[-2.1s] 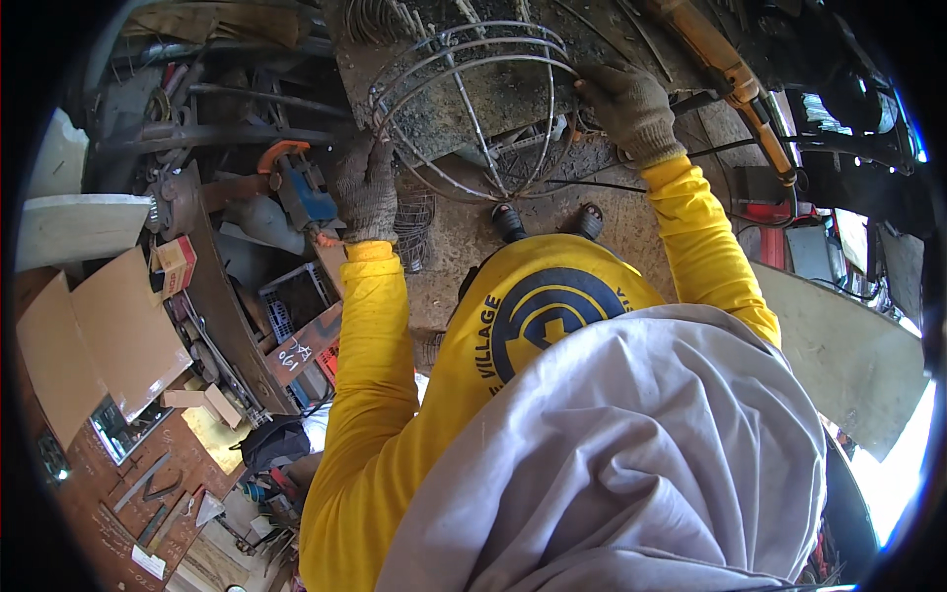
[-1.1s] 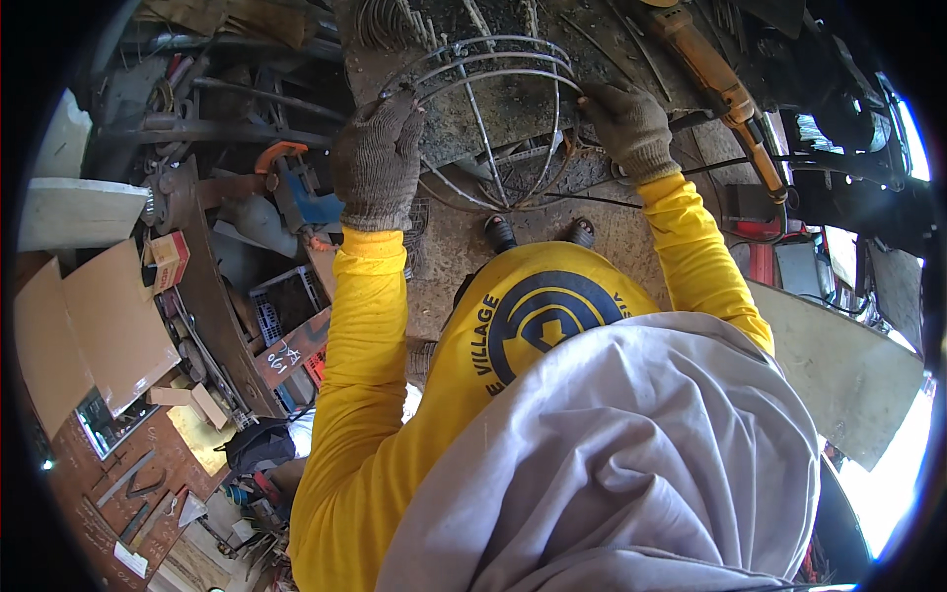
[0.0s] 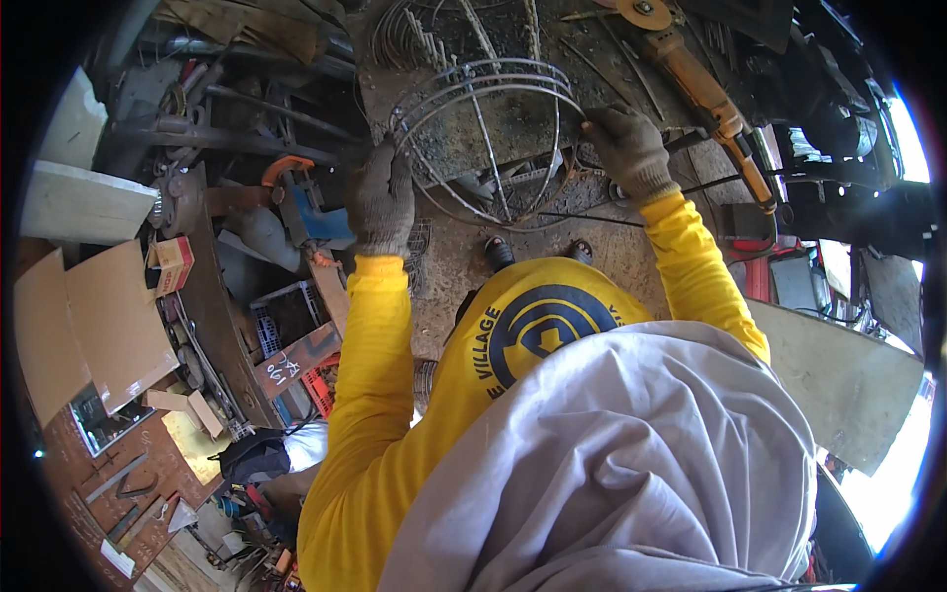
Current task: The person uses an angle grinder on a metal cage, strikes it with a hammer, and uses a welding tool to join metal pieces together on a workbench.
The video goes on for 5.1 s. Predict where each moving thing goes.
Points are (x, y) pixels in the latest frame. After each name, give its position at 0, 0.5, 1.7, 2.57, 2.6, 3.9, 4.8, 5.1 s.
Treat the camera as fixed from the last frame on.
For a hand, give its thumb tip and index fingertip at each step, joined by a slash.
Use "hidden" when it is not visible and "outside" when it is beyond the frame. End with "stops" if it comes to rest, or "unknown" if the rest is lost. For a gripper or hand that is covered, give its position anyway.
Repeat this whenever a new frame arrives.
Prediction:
metal wire ring: (491, 154) (510, 152) (555, 175) (487, 157) stops
left hand: (405, 154)/(397, 146) (384, 173)/(384, 173) (391, 232)/(405, 229) (400, 159)/(390, 144) stops
right hand: (590, 128)/(586, 114) (655, 174)/(612, 132) (688, 187)/(660, 202) (582, 118)/(580, 100) (583, 118)/(581, 100) (583, 129)/(584, 109) stops

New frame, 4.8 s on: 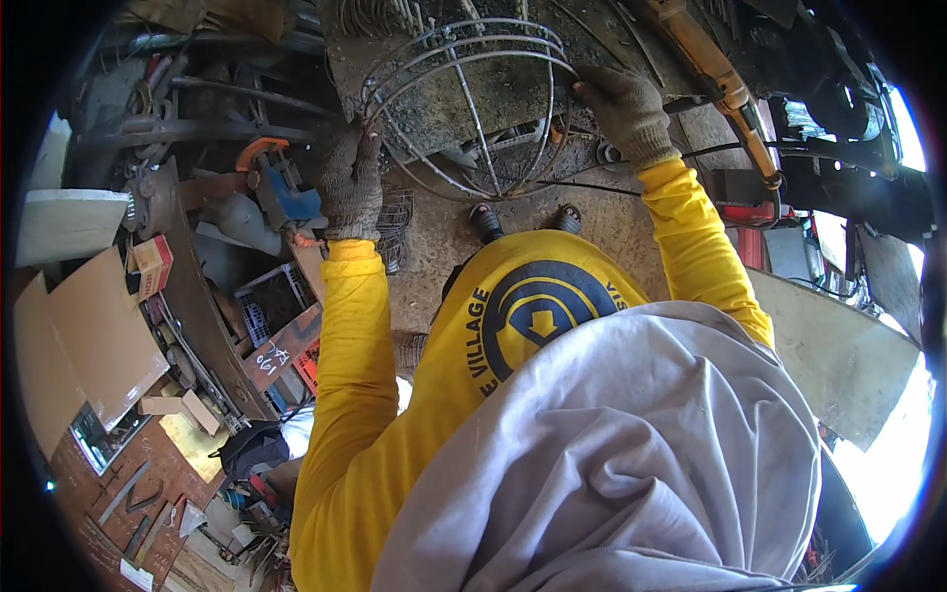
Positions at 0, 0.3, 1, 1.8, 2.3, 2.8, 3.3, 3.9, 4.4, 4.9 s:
right hand: (578, 88)/(576, 71) (578, 88)/(577, 71) (579, 88)/(579, 71) (578, 85)/(580, 71) (578, 85)/(579, 71) (578, 87)/(579, 71) (579, 88)/(578, 72) (579, 89)/(580, 72) (580, 90)/(580, 71) (691, 92)/(691, 69)

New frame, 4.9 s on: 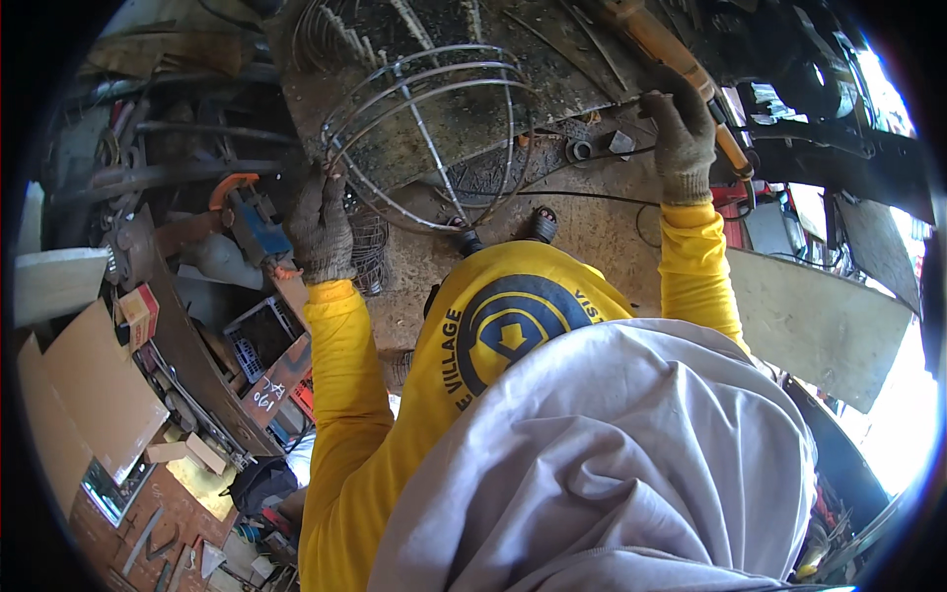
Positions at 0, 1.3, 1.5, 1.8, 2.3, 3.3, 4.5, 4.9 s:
metal wire ring: (432, 154) (435, 162) (438, 164) (441, 164) (443, 164) (443, 160) (452, 171) (453, 177)
welding electrode holder: hidden hidden hidden (871, 158) (832, 95) (734, 109) (611, 7) (564, 38)
right hand: (654, 94)/(653, 69) (783, 112)/(794, 128) (809, 120)/(815, 142) (874, 166)/(876, 177) (814, 144)/(821, 117) (736, 190)/(716, 162) (648, 73)/(638, 33) (630, 105)/(616, 49)

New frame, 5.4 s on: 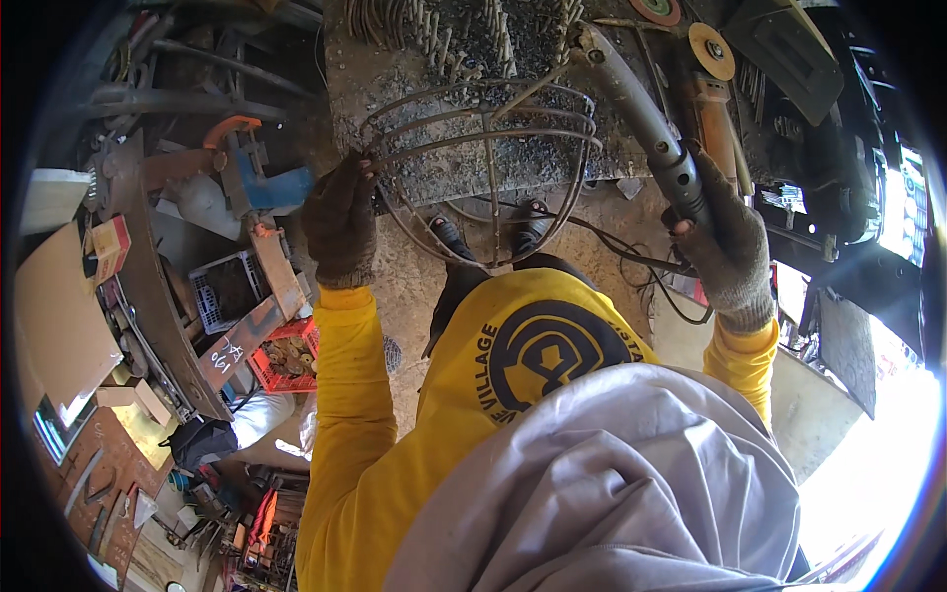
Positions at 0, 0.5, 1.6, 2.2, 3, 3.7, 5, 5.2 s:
left hand: (368, 175)/(357, 150) (368, 173)/(355, 147) (367, 173)/(356, 148) (343, 195)/(342, 169) (365, 173)/(360, 152) (348, 180)/(341, 163) (361, 174)/(357, 155) (365, 173)/(357, 156)
right hand: (680, 222)/(690, 148) (675, 219)/(684, 145) (680, 213)/(682, 137) (681, 204)/(684, 137) (682, 207)/(684, 139) (675, 206)/(673, 132) (674, 204)/(675, 138) (670, 206)/(672, 140)

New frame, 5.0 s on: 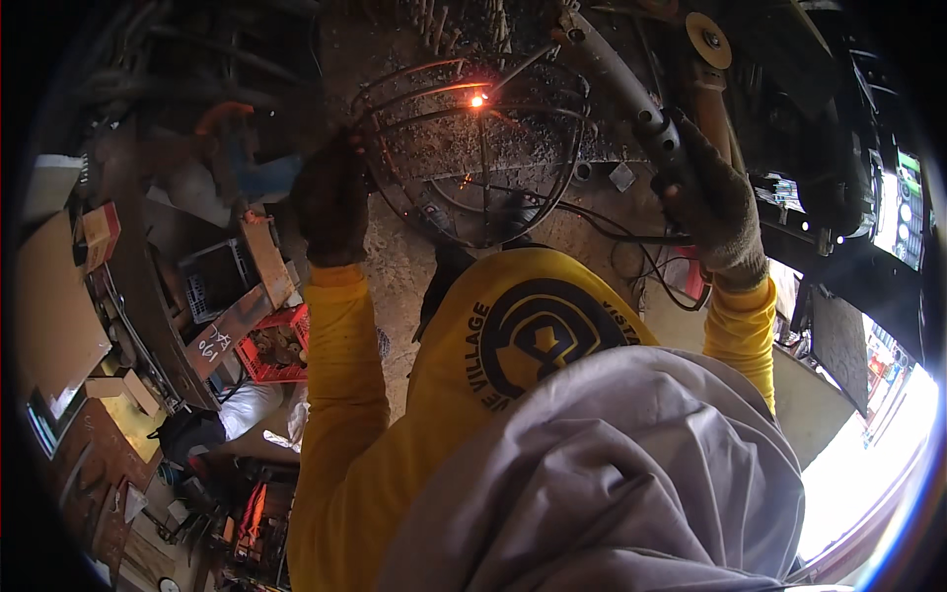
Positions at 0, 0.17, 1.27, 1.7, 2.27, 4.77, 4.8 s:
metal wire ring: (475, 175) (476, 175) (475, 175) (476, 172) (478, 172) (463, 167) (452, 165)
welding electrode holder: (627, 96) (626, 95) (630, 88) (623, 91) (618, 91) (851, 290) (852, 300)
left hand: (351, 153)/(348, 135) (355, 153)/(348, 135) (350, 155)/(346, 137) (352, 152)/(348, 132) (356, 168)/(346, 154) (348, 149)/(330, 118) (346, 148)/(328, 117)
right hand: (669, 187)/(671, 122) (665, 189)/(668, 123) (668, 179)/(676, 117) (668, 185)/(671, 117) (666, 184)/(665, 118) (802, 301)/(819, 288) (804, 310)/(822, 300)

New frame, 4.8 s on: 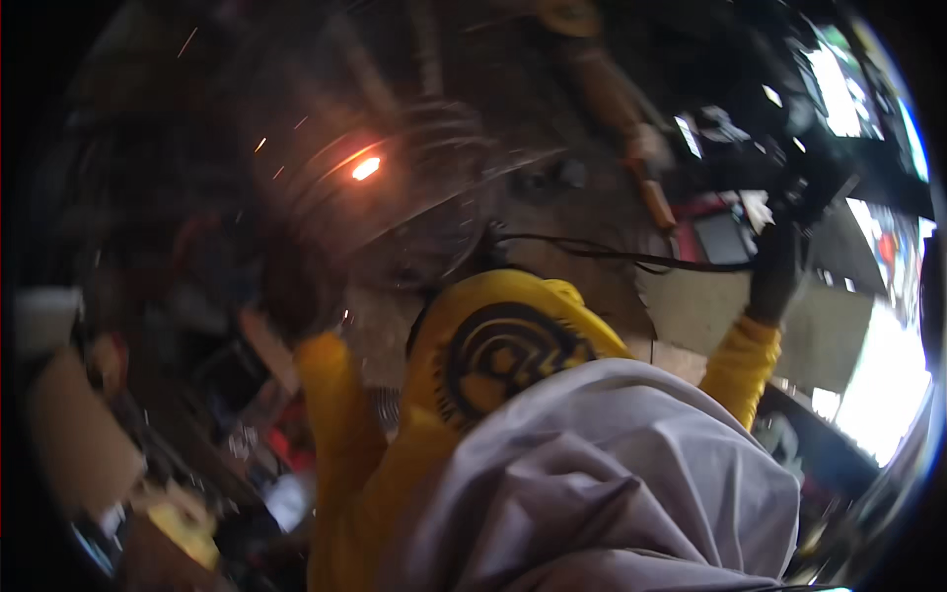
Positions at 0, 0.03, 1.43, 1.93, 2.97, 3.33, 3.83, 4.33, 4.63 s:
metal wire ring: (402, 225) (393, 227) (376, 209) (377, 204) (364, 208) (351, 205) (385, 217) (391, 216) (396, 219)
welding electrode holder: (806, 185) (813, 194) (787, 147) (789, 148) (794, 154) (794, 154) hidden hidden hidden
orange angle grinder: (613, 104) (613, 104) (613, 104) (613, 104) (594, 70) (611, 81) (566, 74) (588, 71) (582, 73)
left hand: (300, 242)/(277, 219) (299, 241)/(275, 219) (284, 248)/(270, 229) (290, 244)/(274, 227) (277, 247)/(257, 224) (272, 243)/(249, 225) (294, 241)/(285, 231) (297, 239)/(289, 226) (303, 239)/(287, 225)
right hand: (765, 220)/(777, 200) (773, 228)/(786, 210) (780, 139)/(792, 147) (753, 144)/(781, 162) (607, 169)/(617, 157) (704, 104)/(723, 85) (602, 174)/(628, 137) (616, 162)/(614, 161) (619, 153)/(647, 130)

